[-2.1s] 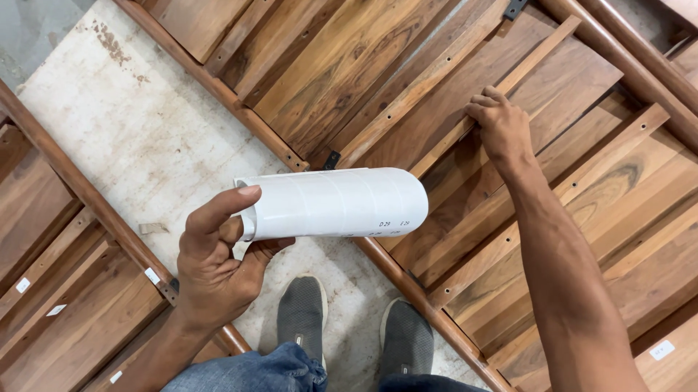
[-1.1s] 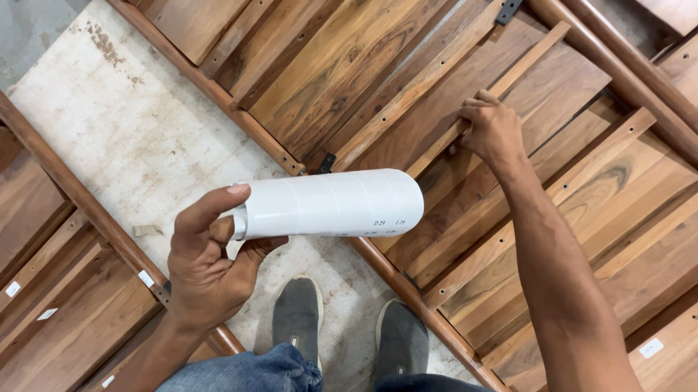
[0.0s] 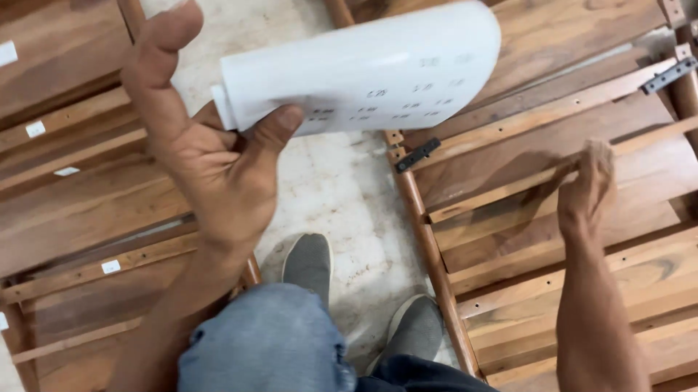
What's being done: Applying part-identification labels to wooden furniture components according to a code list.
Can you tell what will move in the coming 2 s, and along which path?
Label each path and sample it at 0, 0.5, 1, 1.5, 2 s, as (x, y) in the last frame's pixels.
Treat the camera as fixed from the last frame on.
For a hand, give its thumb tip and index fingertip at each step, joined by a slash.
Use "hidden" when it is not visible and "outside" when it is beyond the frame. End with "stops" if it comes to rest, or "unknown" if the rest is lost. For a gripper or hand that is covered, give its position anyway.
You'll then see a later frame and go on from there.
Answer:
curled white label sheet: (360, 74) outside outside (186, 22) outside
left hand: (304, 111)/(217, 64) outside outside (128, 25)/outside (128, 31)/outside
right hand: (566, 170)/(562, 163) (425, 275)/(424, 257) (473, 278)/(473, 260) (364, 137)/(360, 74) (260, 93)/(245, 22)

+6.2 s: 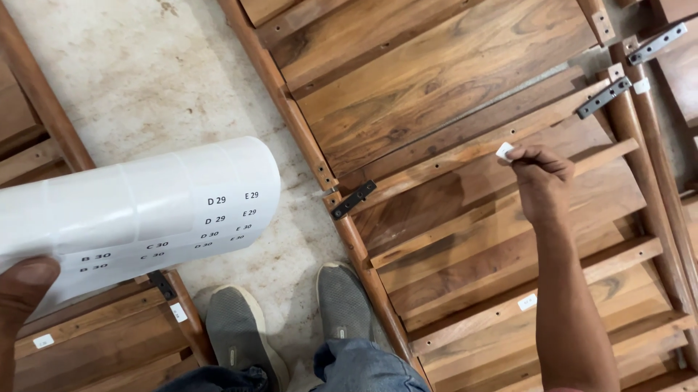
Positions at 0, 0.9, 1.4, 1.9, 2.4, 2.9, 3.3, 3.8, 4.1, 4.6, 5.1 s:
curled white label sheet: hidden hidden (152, 192) (103, 210) (148, 196) (140, 203) (138, 194) (126, 208) (114, 215) (121, 206) (136, 200)
small white code label: (505, 151) (542, 159) (551, 114) (435, 119) (403, 180) (497, 162) (494, 153) (495, 157) (495, 160) (500, 163) (506, 158)
right hand: (517, 168)/(518, 158) (543, 162)/(556, 148) (555, 113)/(569, 100) (454, 122)/(475, 109) (404, 180)/(417, 151) (492, 161)/(507, 120) (497, 147)/(537, 111) (493, 155)/(499, 156) (503, 153)/(506, 159) (502, 153)/(508, 159) (508, 159)/(510, 156)

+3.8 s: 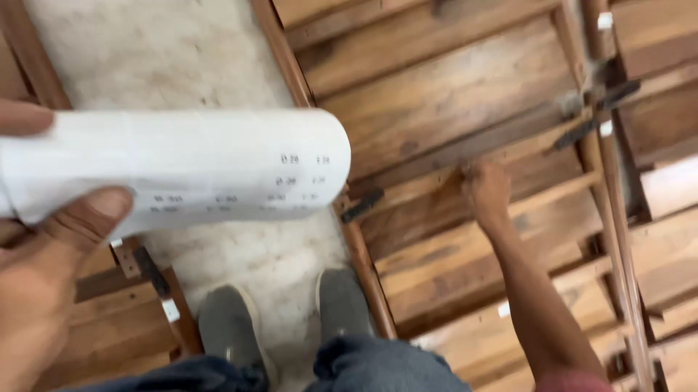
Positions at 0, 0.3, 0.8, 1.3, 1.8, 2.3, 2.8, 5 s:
curled white label sheet: (180, 167) (169, 172) (180, 163) (183, 159) (183, 154) (183, 164) (194, 170) (45, 156)
left hand: (119, 185)/(67, 116) (110, 188)/(58, 124) (113, 178)/(64, 118) (124, 184)/(96, 146) (123, 175)/(82, 123) (122, 191)/(78, 128) (136, 189)/(80, 127) outside
right hand: (472, 170)/(476, 172) (478, 170)/(480, 175) (477, 169)/(480, 175) (480, 175)/(481, 173) (479, 169)/(481, 175) (482, 172)/(484, 172) (486, 167)/(490, 170) (514, 298)/(431, 303)

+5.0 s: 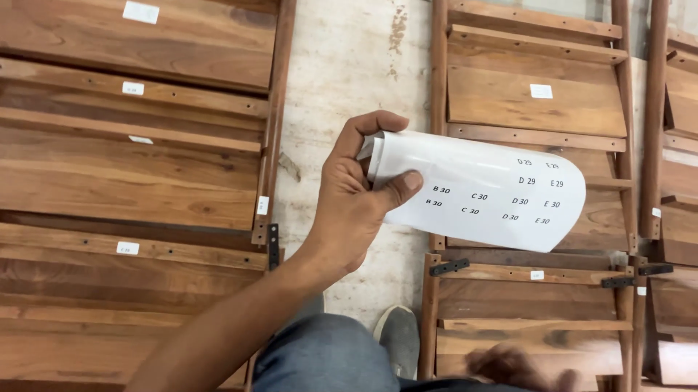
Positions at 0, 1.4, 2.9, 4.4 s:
curled white label sheet: (474, 191) hidden (482, 115) (425, 130)
right hand: (571, 365)/(506, 357) (539, 181)/(572, 209) (450, 295)/(449, 273) (525, 229)/(531, 220)

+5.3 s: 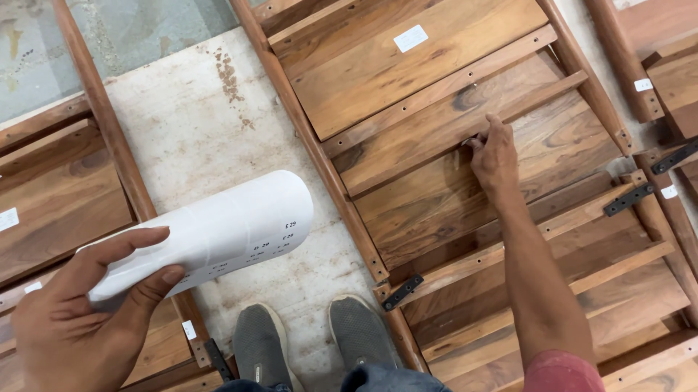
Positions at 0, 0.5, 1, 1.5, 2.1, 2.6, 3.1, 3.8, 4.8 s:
curled white label sheet: (207, 234) (220, 230) (218, 228) (220, 227) (226, 228) (224, 229) (221, 232) (215, 234) (222, 232)
small white code label: (469, 142) (467, 146) (465, 151) (457, 154) (461, 152) (454, 151) hidden hidden hidden
left hand: (172, 273)/(158, 246) (181, 263)/(169, 237) (179, 260)/(168, 235) (184, 257)/(174, 230) (191, 261)/(182, 229) (188, 262)/(179, 229) (187, 262)/(179, 232) (187, 256)/(168, 228) (192, 256)/(171, 227)
right hand: (480, 141)/(491, 112) (466, 145)/(462, 134) (471, 146)/(465, 138) (463, 146)/(460, 145) (470, 145)/(464, 136) (465, 143)/(458, 139) (457, 156)/(456, 145) stops

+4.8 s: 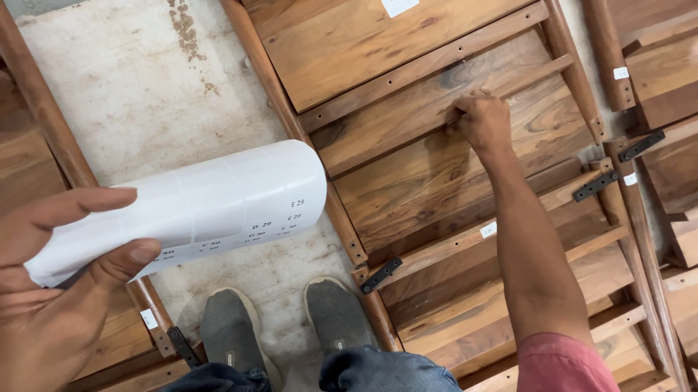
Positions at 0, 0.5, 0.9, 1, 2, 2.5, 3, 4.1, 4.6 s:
curled white label sheet: (185, 210) (185, 213) (188, 213) (184, 212) (194, 204) (189, 207) (147, 241) (194, 240) (174, 233)
small white code label: hidden (448, 122) (447, 119) (445, 118) hidden hidden (329, 150) stops
left hand: (147, 241)/(117, 204) (148, 247)/(132, 212) (148, 248)/(130, 210) (145, 248)/(132, 210) (150, 251)/(140, 216) (146, 244)/(125, 197) (89, 257)/(65, 205) (158, 253)/(129, 213) (149, 239)/(120, 198)
right hand: (455, 119)/(453, 113) (453, 117)/(449, 106) (459, 111)/(450, 105) (459, 111)/(451, 107) (395, 108)/(415, 70) (320, 206)/(321, 179) (421, 380)/(391, 353) (268, 250)/(274, 216) (284, 234)/(290, 226)

